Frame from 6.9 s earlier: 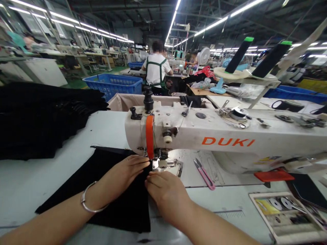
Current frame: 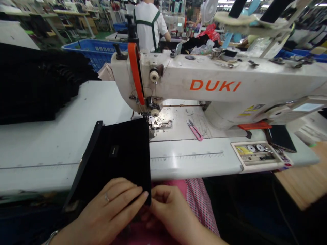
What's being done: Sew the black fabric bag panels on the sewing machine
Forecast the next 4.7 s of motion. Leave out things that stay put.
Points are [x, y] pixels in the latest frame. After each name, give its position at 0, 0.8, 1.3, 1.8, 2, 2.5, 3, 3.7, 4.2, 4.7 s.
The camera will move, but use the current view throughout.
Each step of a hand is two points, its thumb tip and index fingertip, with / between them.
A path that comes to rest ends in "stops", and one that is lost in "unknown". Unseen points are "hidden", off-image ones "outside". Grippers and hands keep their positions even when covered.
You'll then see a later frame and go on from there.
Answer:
black fabric bag panel with zipper: [119, 162] [118, 161] [118, 164] [118, 141] [120, 133] [121, 120] [117, 108] [114, 103] stops
left hand: [128, 204]/[148, 196] [128, 202]/[143, 199] [132, 206]/[144, 202] [138, 177]/[146, 175] [135, 163]/[147, 164] [138, 144]/[148, 143] [141, 123]/[146, 129] [140, 121]/[145, 123] stops
right hand: [138, 200]/[142, 207] [140, 207]/[147, 206] [150, 199]/[146, 202] [148, 168]/[145, 173] [148, 160]/[145, 163] [148, 146]/[146, 144] [153, 135]/[148, 130] [156, 130]/[153, 133] [164, 113]/[163, 118] [164, 115]/[163, 117]

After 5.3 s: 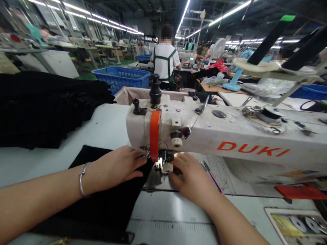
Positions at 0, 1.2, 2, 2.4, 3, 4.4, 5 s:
black fabric bag panel with zipper: [95, 197] [104, 207] [104, 201] [103, 202] [113, 167] [116, 150] [117, 146]
left hand: [143, 170]/[146, 162] [141, 179]/[156, 173] outside/[150, 219] outside/[151, 217] [144, 200]/[154, 190] [151, 169]/[155, 170] [150, 160]/[154, 164]
right hand: [174, 173]/[170, 170] [163, 181]/[159, 186] [155, 237]/[150, 243] [159, 232]/[153, 235] [164, 198]/[152, 197] [160, 175]/[156, 175] [162, 167]/[159, 170]

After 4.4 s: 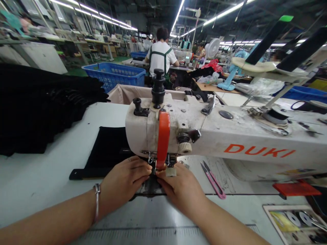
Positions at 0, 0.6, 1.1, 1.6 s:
left hand: [151, 172]/[154, 173] [149, 163]/[153, 167] [149, 162]/[151, 167] [148, 166]/[153, 168]
right hand: [160, 178]/[155, 178] [162, 169]/[158, 172] [162, 168]/[158, 169] [161, 170]/[157, 173]

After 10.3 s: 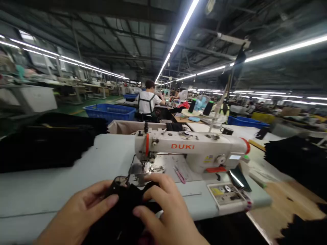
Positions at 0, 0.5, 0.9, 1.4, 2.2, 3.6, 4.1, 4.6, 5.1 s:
black fabric bag panel with zipper: [125, 216] [120, 214] [121, 218] [118, 223] [114, 229] [113, 190] [114, 187] stops
left hand: [119, 195]/[122, 185] [119, 194]/[121, 189] [114, 200]/[118, 190] [114, 207]/[117, 197] [116, 206]/[121, 196] [135, 178]/[143, 175] [137, 175]/[145, 173] [138, 175]/[145, 173] [138, 184]/[145, 173]
right hand: [136, 209]/[140, 204] [143, 201]/[144, 206] [140, 204]/[139, 198] [129, 209]/[128, 207] [134, 207]/[136, 214] [143, 181]/[140, 183] [145, 181]/[140, 182] [145, 182]/[142, 186] [146, 182]/[140, 183]

